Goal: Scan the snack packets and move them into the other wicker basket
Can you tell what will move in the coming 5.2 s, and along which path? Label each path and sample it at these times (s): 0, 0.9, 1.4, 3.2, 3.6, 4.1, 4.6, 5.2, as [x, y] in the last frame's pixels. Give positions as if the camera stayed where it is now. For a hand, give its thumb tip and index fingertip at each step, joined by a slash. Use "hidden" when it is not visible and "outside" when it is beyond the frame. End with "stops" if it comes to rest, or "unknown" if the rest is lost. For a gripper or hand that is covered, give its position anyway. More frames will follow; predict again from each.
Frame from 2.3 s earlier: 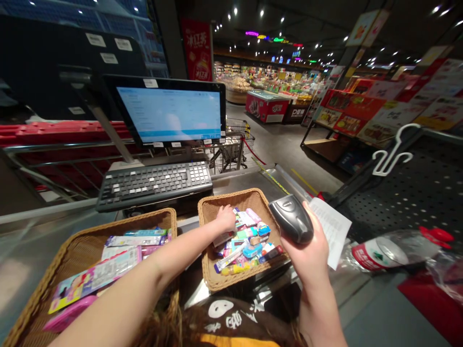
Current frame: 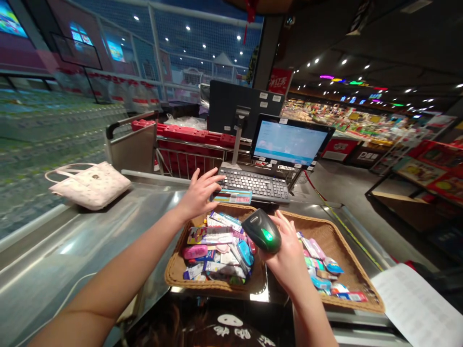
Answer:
black barcode scanner: [262, 231] [256, 232] [264, 233] [412, 254] [401, 247] [398, 245] [398, 245] [391, 242]
teal striped candy packet: [233, 197] [216, 218] [226, 216] stops
white and purple snack stick: hidden hidden hidden [295, 236] [293, 266] stops
left hand: [216, 200]/[220, 194] [204, 220]/[205, 215] [218, 214]/[218, 213] [322, 271]/[321, 263] [308, 246]/[306, 245] [310, 262]/[312, 253] [319, 251]/[322, 254] [298, 236]/[299, 239]
right hand: [266, 246]/[260, 226] [260, 247]/[255, 228] [269, 249]/[263, 232] [400, 263]/[418, 245] [392, 256]/[404, 240] [388, 254]/[400, 239] [391, 254]/[401, 239] [385, 252]/[393, 235]

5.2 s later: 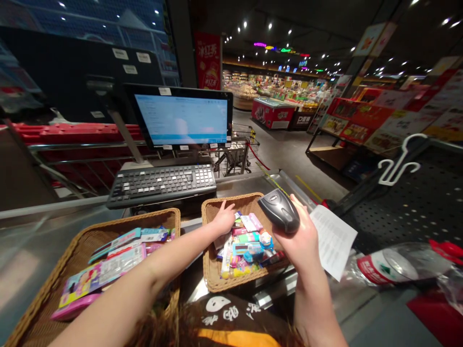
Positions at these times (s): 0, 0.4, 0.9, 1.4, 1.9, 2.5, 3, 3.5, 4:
black barcode scanner: [279, 212] [281, 212] [281, 213] [281, 213] [283, 212] [265, 211] [210, 228] [155, 256] [133, 260]
brown and tan snack stick: hidden hidden hidden [239, 224] [241, 229] [226, 201] [177, 189] [120, 203] [103, 246]
left hand: [230, 222]/[233, 224] [228, 223]/[234, 225] [230, 226]/[232, 225] [231, 221]/[233, 221] [232, 223]/[235, 222] [212, 204]/[214, 203] [159, 196]/[161, 194] [100, 211]/[101, 210] [80, 259]/[80, 257]
right hand: [276, 224]/[281, 203] [276, 224]/[282, 204] [277, 225]/[282, 205] [278, 225]/[282, 205] [279, 224]/[283, 204] [262, 222]/[264, 201] [214, 242]/[205, 218] [166, 273]/[145, 252] [137, 281]/[127, 257]

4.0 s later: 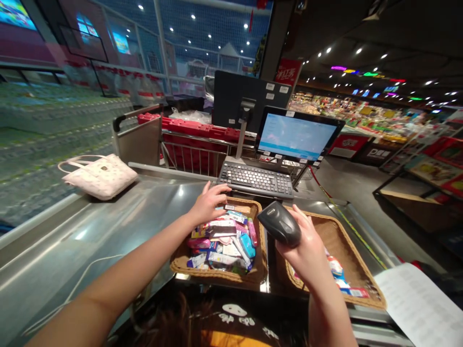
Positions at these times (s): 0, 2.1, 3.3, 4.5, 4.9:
black barcode scanner: [279, 224] [403, 228] [317, 207] [269, 215] [254, 219]
white and purple snack stick: [293, 260] [293, 260] [286, 178] [224, 213] [216, 225]
left hand: [223, 209]/[224, 208] [305, 248]/[302, 247] [263, 167]/[265, 174] [210, 201]/[212, 210] [194, 234]/[195, 244]
right hand: [281, 239]/[277, 220] [392, 239]/[404, 221] [315, 219]/[315, 201] [270, 229]/[266, 212] [258, 233]/[252, 217]

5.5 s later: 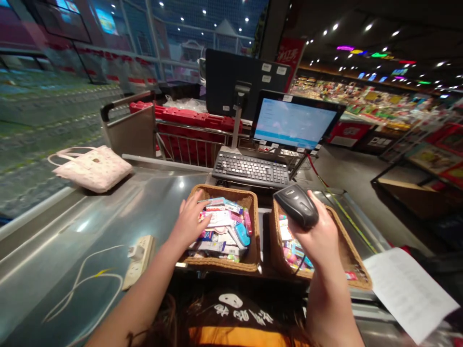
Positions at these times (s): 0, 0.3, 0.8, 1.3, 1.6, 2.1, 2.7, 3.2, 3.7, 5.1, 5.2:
black barcode scanner: [296, 206] [348, 215] [391, 222] [389, 216] [384, 212] [393, 212] [353, 204] [305, 203] [284, 205] [275, 211] [284, 212]
white packet with blue end: hidden hidden [292, 225] [287, 225] [289, 230] [318, 216] [305, 177] [269, 161] [249, 163] [226, 204] [227, 203]
left hand: [209, 214]/[211, 204] [254, 212]/[253, 203] [294, 216]/[292, 217] [290, 223]/[295, 219] [294, 229]/[293, 228] [307, 217]/[304, 217] [289, 180]/[285, 178] [253, 167]/[250, 164] [233, 169]/[232, 165] [218, 203]/[217, 201] [224, 201]/[223, 199]
right hand: [292, 219]/[296, 199] [336, 226]/[352, 206] [378, 232]/[393, 215] [377, 222]/[393, 208] [374, 218]/[387, 205] [380, 219]/[397, 206] [346, 216]/[356, 196] [306, 215]/[303, 197] [286, 218]/[281, 200] [277, 224]/[275, 207] [284, 226]/[281, 209]

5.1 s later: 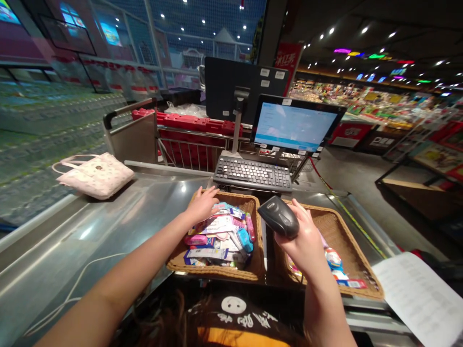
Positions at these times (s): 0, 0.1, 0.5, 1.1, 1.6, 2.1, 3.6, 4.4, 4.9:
black barcode scanner: [278, 217] [287, 218] [347, 221] [381, 227] [384, 222] [381, 224] [286, 220] [279, 229] [314, 227]
red and white snack pouch: [288, 238] [288, 238] [288, 238] [288, 238] [289, 238] [305, 232] [242, 201] [235, 247] [238, 251]
left hand: [219, 208]/[218, 207] [226, 206]/[225, 205] [271, 216]/[270, 208] [287, 242]/[295, 227] [287, 240]/[293, 230] [302, 225]/[300, 227] [236, 191]/[233, 199] [239, 234]/[236, 241] [257, 221]/[257, 217]
right hand: [280, 230]/[277, 213] [288, 232]/[284, 215] [341, 235]/[346, 217] [374, 238]/[385, 220] [377, 233]/[386, 216] [375, 235]/[384, 218] [288, 236]/[285, 216] [281, 244]/[278, 227] [311, 241]/[312, 221]

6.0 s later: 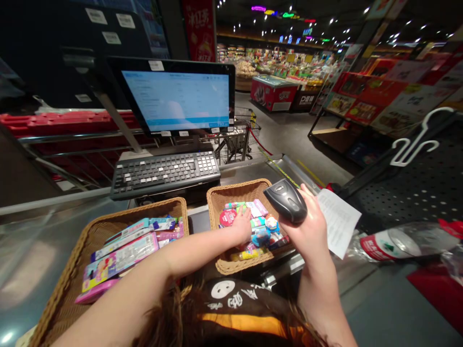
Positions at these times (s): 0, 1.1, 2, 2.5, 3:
black barcode scanner: [286, 201] [279, 198] [209, 227] [171, 246] [145, 255]
light blue rainbow candy packet: [255, 224] [234, 197] [82, 214] outside outside
left hand: [250, 240]/[254, 229] [225, 192]/[223, 198] [125, 194]/[134, 201] [66, 216]/[84, 221] [47, 248]/[66, 250]
right hand: [281, 214]/[287, 195] [274, 211]/[283, 188] [213, 242]/[204, 221] [181, 261]/[164, 243] [153, 270]/[140, 249]

